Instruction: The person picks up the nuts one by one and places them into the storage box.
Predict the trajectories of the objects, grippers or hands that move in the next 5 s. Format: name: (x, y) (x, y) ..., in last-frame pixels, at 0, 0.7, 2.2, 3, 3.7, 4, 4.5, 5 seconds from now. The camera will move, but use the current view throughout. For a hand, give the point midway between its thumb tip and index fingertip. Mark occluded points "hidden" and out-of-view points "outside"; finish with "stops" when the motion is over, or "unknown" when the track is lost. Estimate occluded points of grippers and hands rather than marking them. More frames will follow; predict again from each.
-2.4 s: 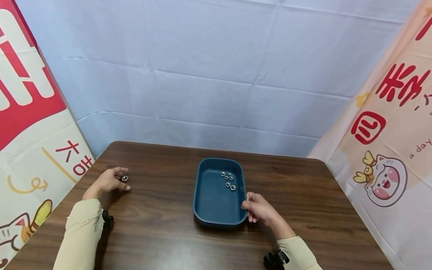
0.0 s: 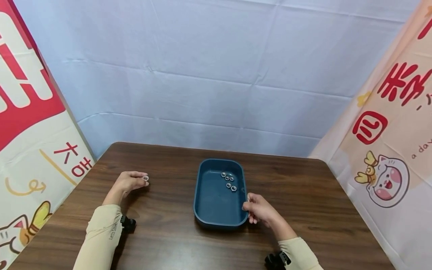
silver hex nut: (146, 178) (158, 178) (194, 175) (209, 166) (219, 162) (226, 168) (223, 177) (223, 185)
left hand: (151, 178) (164, 178) (201, 176) (216, 169) (226, 164) (231, 170) (228, 178) (227, 182)

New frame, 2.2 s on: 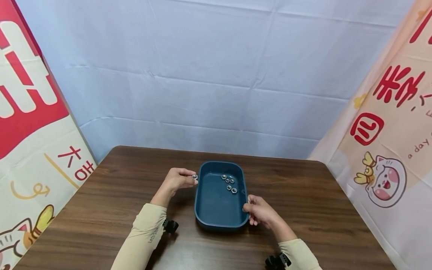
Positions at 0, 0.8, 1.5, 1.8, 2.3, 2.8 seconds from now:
silver hex nut: (195, 177) (210, 168) (220, 163) (226, 169) (223, 179) (224, 187)
left hand: (202, 177) (216, 171) (226, 166) (231, 171) (229, 180) (228, 184)

